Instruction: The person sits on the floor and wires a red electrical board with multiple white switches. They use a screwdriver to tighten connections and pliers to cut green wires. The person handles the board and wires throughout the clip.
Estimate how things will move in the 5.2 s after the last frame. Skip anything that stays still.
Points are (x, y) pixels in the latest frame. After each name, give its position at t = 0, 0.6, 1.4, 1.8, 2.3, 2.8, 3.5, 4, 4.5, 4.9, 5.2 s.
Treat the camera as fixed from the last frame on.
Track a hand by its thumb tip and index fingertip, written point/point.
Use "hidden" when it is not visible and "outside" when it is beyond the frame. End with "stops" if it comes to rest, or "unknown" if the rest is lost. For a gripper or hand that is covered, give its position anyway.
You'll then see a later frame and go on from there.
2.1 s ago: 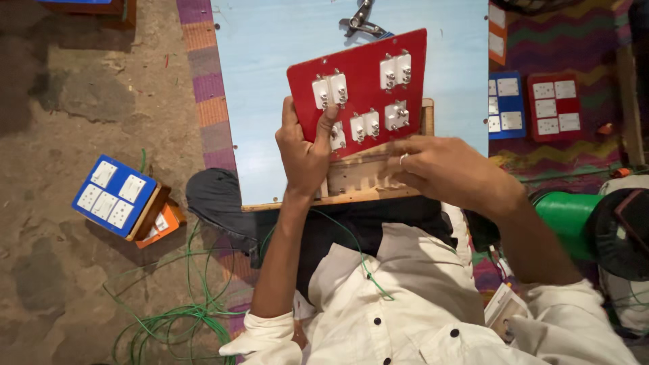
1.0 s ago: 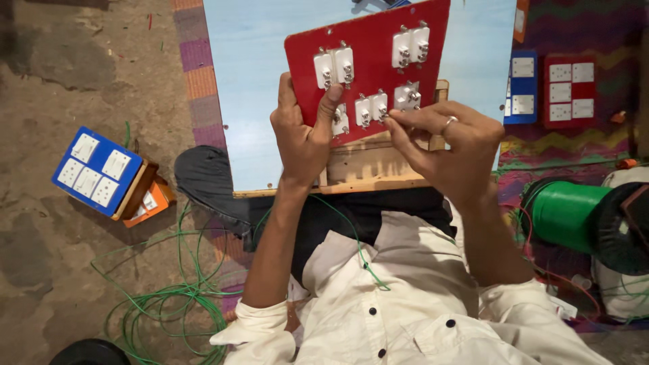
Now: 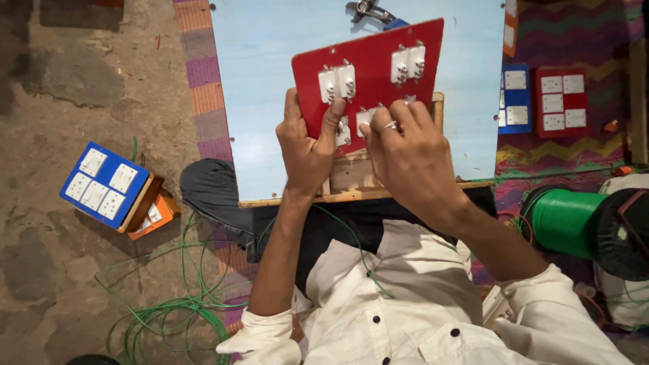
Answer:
red switch board: (369, 86) (371, 87) (373, 87) (398, 111) (402, 116) (403, 128) (428, 138) stops
blue-handled wire cutter pliers: (377, 13) (377, 13) hidden hidden hidden hidden (501, 52) (458, 41) (515, 200) (514, 200) (485, 219)
long green wire: (363, 260) (363, 260) (363, 260) (363, 260) (363, 260) (363, 260) (384, 293) (397, 198) (447, 175) (454, 181) (447, 193)
left hand: (340, 99)/(327, 94) (341, 100)/(327, 95) (340, 102)/(325, 96) (360, 137)/(329, 121) (333, 138)/(320, 95) (348, 133)/(325, 101) (395, 283)/(384, 266) (404, 204)/(403, 200) (463, 180)/(462, 170) (463, 190)/(464, 174) (453, 203)/(442, 206)
right hand: (367, 127)/(379, 126) (367, 127)/(388, 129) (523, 133)/(523, 112) (483, 151)/(473, 97) (452, 141)/(458, 107) (439, 152)/(458, 102) (471, 62)/(461, 45) (430, 48)/(440, 37) (460, 213)/(476, 176) (466, 203)/(483, 183) (443, 237)/(437, 196)

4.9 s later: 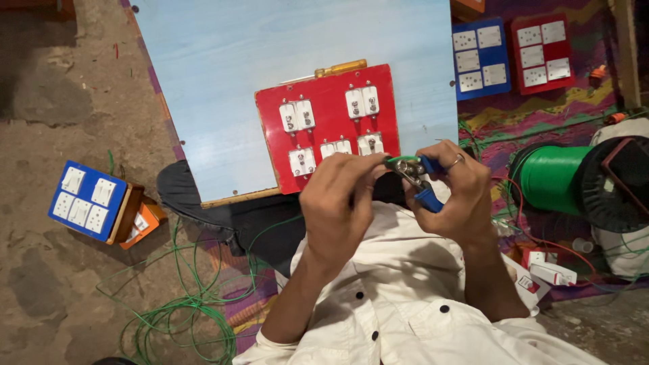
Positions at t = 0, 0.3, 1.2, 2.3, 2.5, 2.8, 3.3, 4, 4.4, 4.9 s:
blue-handled wire cutter pliers: (420, 178) (408, 196) (395, 100) outside stops
yellow-handled screwdriver: (327, 72) (327, 72) (327, 72) (327, 72) (327, 72) (327, 72) (327, 72) (327, 72) (322, 54) (460, 2)
long green wire: (389, 160) (388, 172) (322, 144) (383, 153) (400, 160) (397, 184) (386, 146) (346, 126) (325, 112) (334, 95)
left hand: (382, 171)/(378, 155) (380, 185)/(365, 190) (316, 155)/(320, 157) (386, 171)/(379, 176) (415, 196)/(396, 176) (409, 175)/(375, 192) (376, 162)/(376, 171) (320, 145)/(328, 120) (315, 136)/(313, 112) (326, 141)/(329, 96)
right hand: (404, 181)/(417, 159) (391, 217)/(385, 175) (381, 121)/(385, 52) (400, 145)/(386, 147) (407, 146)/(409, 146) (438, 124)/(441, 125) (404, 149)/(398, 124) (377, 128)/(383, 124) (348, 46)/(337, 43) outside

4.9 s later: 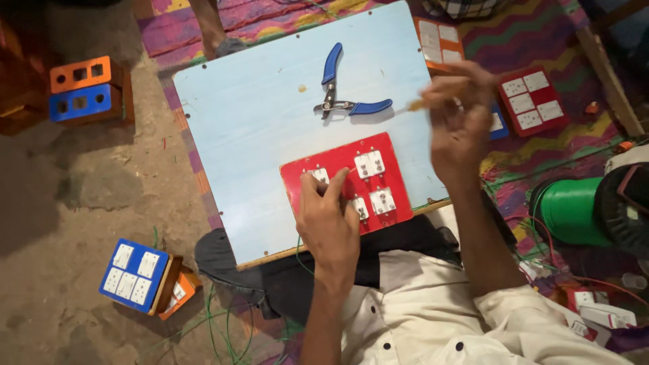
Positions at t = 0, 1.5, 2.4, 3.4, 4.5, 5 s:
yellow-handled screwdriver: (431, 99) (413, 155) (391, 165) (362, 173) (365, 178) (374, 179)
long green wire: (348, 170) (357, 168) (311, 236) (304, 229) stops
left hand: (345, 207)/(344, 172) (355, 196)/(355, 165) (359, 189)/(359, 166) (382, 170)/(376, 162) (379, 172)/(370, 158) (378, 170)/(370, 162)
right hand: (420, 99)/(440, 71) (390, 145)/(393, 128) (380, 169)/(379, 157) (389, 158)/(409, 140) (387, 169)/(391, 141) (401, 153)/(396, 138)

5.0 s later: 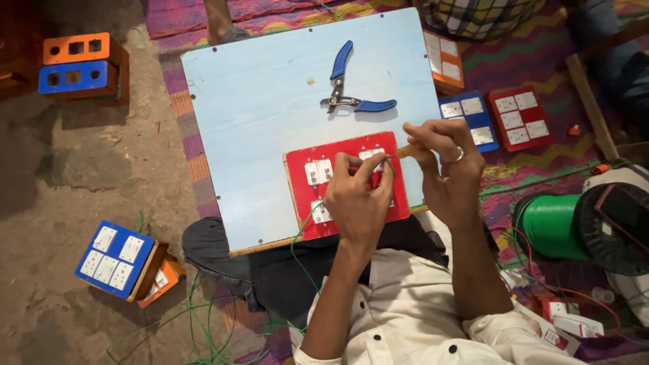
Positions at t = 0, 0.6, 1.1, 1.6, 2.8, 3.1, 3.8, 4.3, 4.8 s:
yellow-handled screwdriver: (408, 152) (403, 156) (402, 149) (408, 150) (393, 151) (389, 153) (397, 157) (399, 162) (400, 163)
right hand: (414, 146)/(412, 129) (412, 160)/(404, 140) (419, 157)/(419, 137) (416, 156)/(411, 133) (413, 158)/(410, 147) (409, 156)/(407, 147) (406, 162)/(405, 155) (403, 168)/(403, 160) (404, 168)/(406, 163)

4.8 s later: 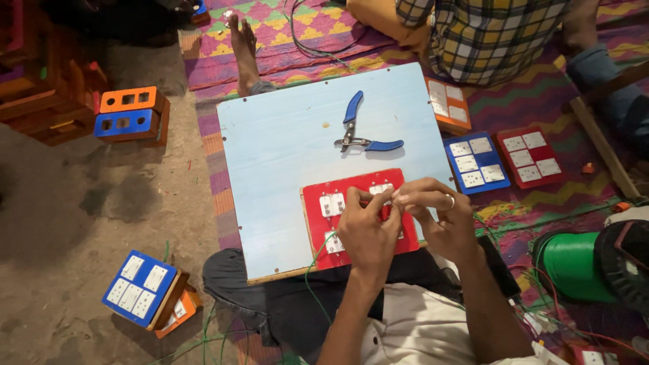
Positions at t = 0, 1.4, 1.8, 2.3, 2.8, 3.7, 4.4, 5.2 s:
blue-handled wire cutter pliers: (358, 134) (358, 134) (358, 134) (358, 134) (358, 134) (438, 201) (363, 277) (396, 292)
yellow-handled screwdriver: (400, 199) (401, 197) (402, 194) (416, 193) (412, 133) (337, 185) stops
long green wire: (321, 247) (323, 247) (322, 248) (321, 249) (320, 248) (309, 217) (331, 258) (366, 280)
left hand: (399, 201)/(390, 189) (397, 202)/(389, 193) (396, 201)/(388, 190) (394, 199)/(387, 190) (390, 196)/(380, 190) (316, 222)/(308, 214) (344, 245)/(335, 242) (369, 274)/(351, 295)
right hand: (405, 204)/(405, 199) (407, 200)/(400, 185) (412, 198)/(404, 176) (424, 198)/(428, 184) (421, 130)/(396, 133) (445, 203)/(418, 213) (356, 284)/(349, 282) (382, 301)/(381, 289)

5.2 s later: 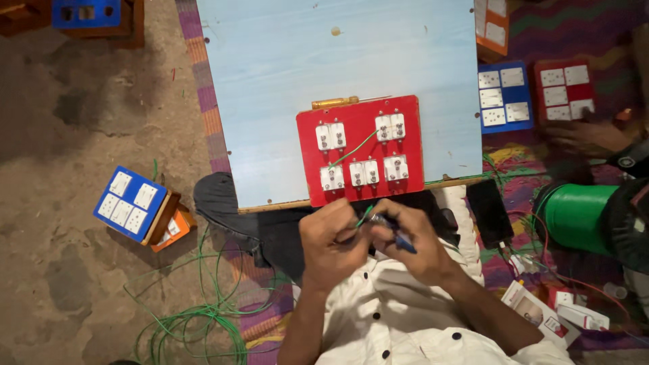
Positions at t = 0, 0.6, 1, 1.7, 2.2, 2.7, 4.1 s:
blue-handled wire cutter pliers: (393, 230) (408, 153) (428, 142) (413, 147) (416, 146) (333, 46) (333, 46)
long green wire: (363, 216) (355, 146) (392, 126) (392, 126) (382, 127) (371, 115) (386, 119)
left hand: (367, 210)/(344, 231) (376, 141)/(369, 132) (389, 125)/(377, 123) (412, 131)/(378, 138) (409, 128)/(373, 138) (380, 115)/(372, 127) (388, 121)/(366, 133)
right hand: (376, 238)/(377, 226) (400, 165)/(415, 128) (424, 157)/(422, 118) (422, 159)/(409, 143) (421, 158)/(411, 142) (387, 103)/(384, 45) (401, 112)/(393, 107)

